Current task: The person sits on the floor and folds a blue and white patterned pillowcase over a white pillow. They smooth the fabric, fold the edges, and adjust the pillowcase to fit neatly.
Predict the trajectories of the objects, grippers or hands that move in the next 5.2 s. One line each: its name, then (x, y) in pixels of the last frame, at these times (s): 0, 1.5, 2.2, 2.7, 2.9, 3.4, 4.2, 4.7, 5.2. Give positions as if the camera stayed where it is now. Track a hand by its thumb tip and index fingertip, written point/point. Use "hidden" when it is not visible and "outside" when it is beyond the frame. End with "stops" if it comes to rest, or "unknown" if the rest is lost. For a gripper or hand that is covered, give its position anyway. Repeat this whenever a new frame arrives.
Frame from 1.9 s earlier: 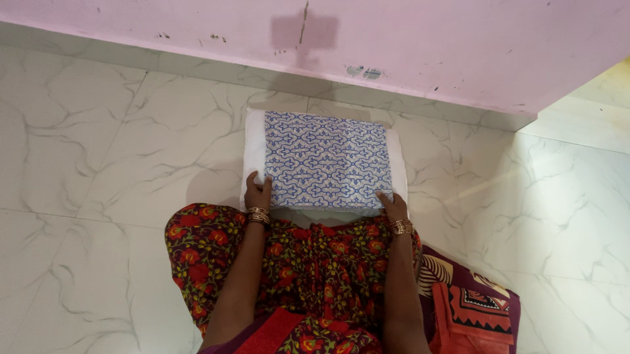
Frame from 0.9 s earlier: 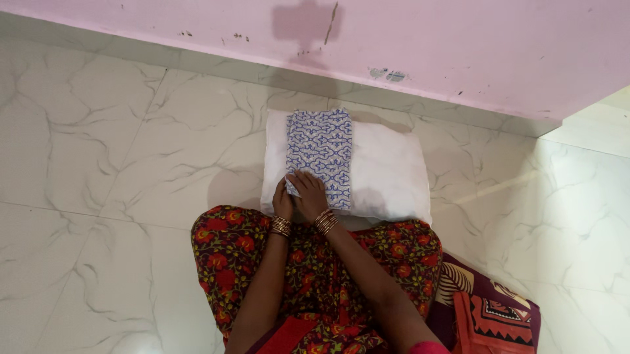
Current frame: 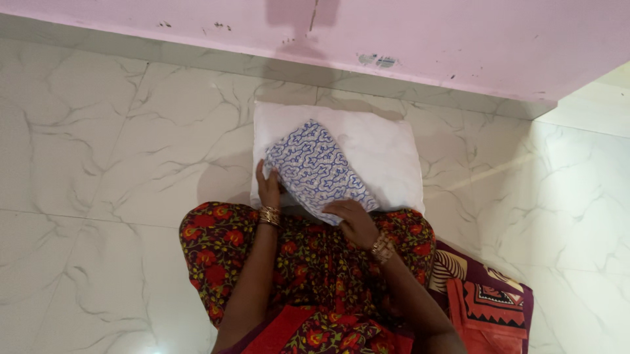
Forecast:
blue and white patterned pillowcase: (319, 171) (340, 146) (331, 144) (338, 144) (340, 146) (339, 148) (341, 154) stops
left hand: (274, 170)/(263, 161) (294, 164)/(287, 168) (293, 151)/(290, 152) (292, 167)/(288, 163) (296, 174)/(290, 171) (302, 176)/(291, 174) (297, 127)/(287, 116) (320, 148)/(307, 127) (319, 150)/(307, 130)
right hand: (346, 220)/(324, 209) (390, 171)/(399, 163) (326, 173)/(339, 152) (397, 172)/(392, 157) (398, 173)/(391, 159) (350, 154)/(357, 136) (338, 165)/(347, 146) (376, 154)/(387, 143) (384, 125)/(387, 129)

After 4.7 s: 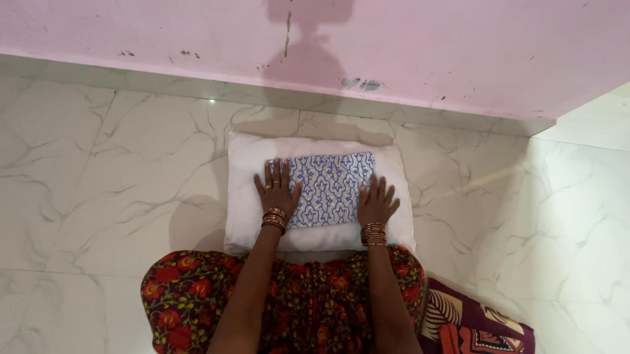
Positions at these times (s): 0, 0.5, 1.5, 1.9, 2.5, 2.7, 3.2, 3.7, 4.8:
blue and white patterned pillowcase: (323, 190) (324, 191) (326, 193) (323, 188) (308, 189) (307, 191) (311, 195) stops
left hand: (300, 185)/(285, 162) (299, 187)/(286, 165) (299, 192)/(284, 168) (278, 196)/(256, 180) (265, 198)/(261, 184) (264, 194)/(248, 180) (297, 194)/(285, 172) (297, 195)/(285, 173) (289, 200)/(266, 177)
right hand: (361, 188)/(374, 175) (371, 154)/(374, 157) (372, 178)/(385, 165) (406, 197)/(414, 192) (357, 212)/(369, 198) (381, 200)/(384, 195) (356, 166)/(362, 165) (364, 159)/(366, 159) (369, 189)/(389, 176)

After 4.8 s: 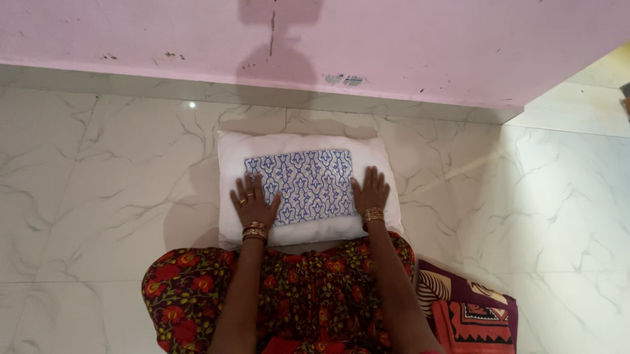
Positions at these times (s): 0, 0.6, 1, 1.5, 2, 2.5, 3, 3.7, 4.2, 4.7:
blue and white patterned pillowcase: (300, 186) (302, 185) (299, 183) (299, 184) (314, 205) (313, 178) stops
left hand: (279, 194)/(254, 173) (308, 191)/(296, 171) (269, 196)/(258, 177) (251, 203)/(228, 193) (246, 190)/(247, 176) (285, 169)/(285, 156) (296, 174)/(285, 155) (262, 180)/(251, 165) (269, 184)/(264, 167) (299, 176)/(289, 156)
right hand: (354, 179)/(371, 166) (313, 193)/(320, 174) (328, 196)/(340, 178) (349, 203)/(367, 188) (386, 189)/(381, 184) (329, 172)/(327, 162) (312, 165)/(320, 146) (293, 183)/(300, 161) (356, 182)/(372, 169) (307, 173)/(312, 154)

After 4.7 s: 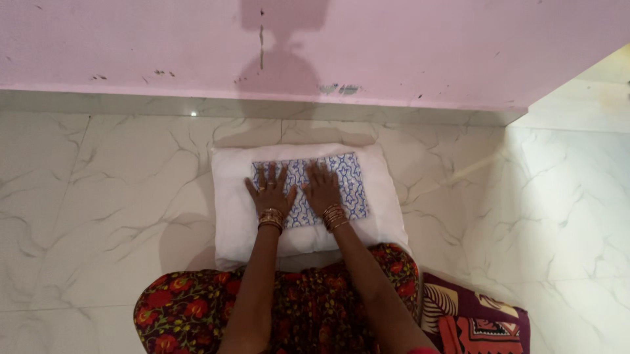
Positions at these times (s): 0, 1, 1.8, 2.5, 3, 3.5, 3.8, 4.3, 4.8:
blue and white patterned pillowcase: (309, 190) (305, 197) (308, 193) (310, 195) (306, 193) (306, 199) (303, 201) (304, 198) (305, 195)
left hand: (295, 187)/(285, 166) (248, 194)/(221, 184) (264, 213)/(246, 196) (306, 187)/(298, 168) (297, 186)/(278, 164) (280, 198)/(259, 178) (250, 209)/(225, 197) (276, 205)/(266, 188) (276, 212)/(265, 192)
right hand: (304, 184)/(308, 164) (383, 195)/(401, 189) (340, 198)/(353, 182) (310, 189)/(315, 169) (324, 173)/(336, 157) (347, 181)/(361, 167) (373, 191)/(386, 185) (280, 205)/(279, 183) (311, 167)/(320, 150)

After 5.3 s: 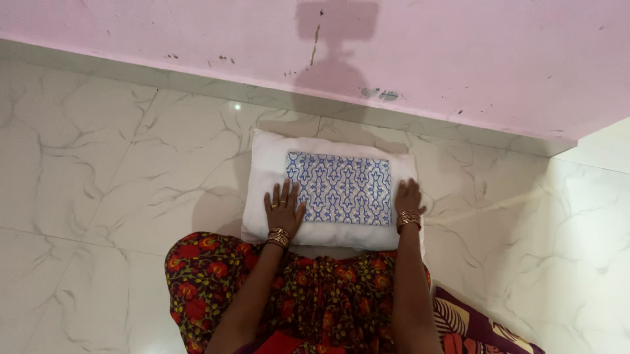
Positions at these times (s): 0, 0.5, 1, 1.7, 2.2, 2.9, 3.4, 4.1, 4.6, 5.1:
left hand: (304, 202)/(296, 182) (309, 192)/(303, 173) (278, 176)/(256, 162) (304, 166)/(292, 149) (352, 176)/(344, 154) (322, 173)/(305, 152) (320, 179)/(305, 155) (320, 181)/(305, 158) (282, 176)/(258, 166) (290, 189)/(273, 169)
right hand: (398, 178)/(412, 172) (322, 196)/(330, 179) (369, 194)/(381, 180) (368, 195)/(381, 181) (371, 196)/(383, 183) (369, 197)/(381, 183) (317, 186)/(324, 166) (380, 179)/(396, 167) (409, 194)/(425, 193) (377, 195)/(397, 191)

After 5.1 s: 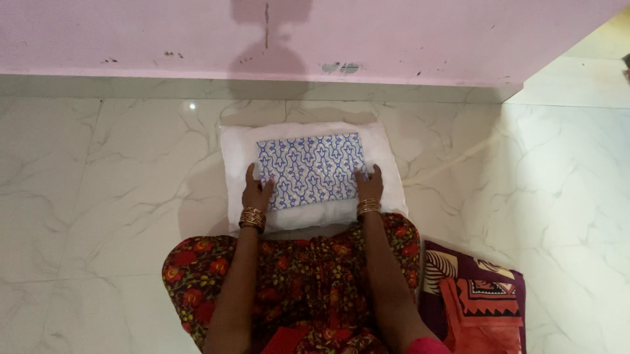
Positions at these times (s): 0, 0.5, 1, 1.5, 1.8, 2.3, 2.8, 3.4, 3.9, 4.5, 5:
blue and white patterned pillowcase: (312, 170) (284, 186) (271, 178) (275, 175) (275, 176) (273, 181) (276, 180) (268, 180) stops
left hand: (271, 180)/(250, 163) (260, 142)/(251, 116) (291, 175)/(281, 154) (297, 174)/(284, 154) (296, 174)/(284, 155) (294, 177)/(282, 159) (295, 178)/(286, 159) (290, 181)/(279, 161) (288, 184)/(275, 168) (301, 189)/(288, 171) (294, 194)/(285, 174)
right hand: (355, 171)/(373, 164) (295, 236)/(293, 230) (290, 175)/(292, 156) (346, 155)/(359, 140) (392, 165)/(403, 163) (301, 159)/(304, 142) (370, 145)/(377, 142) (311, 188)/(317, 170) (385, 181)/(401, 173) (367, 182)/(383, 176) (307, 199)/(315, 180)

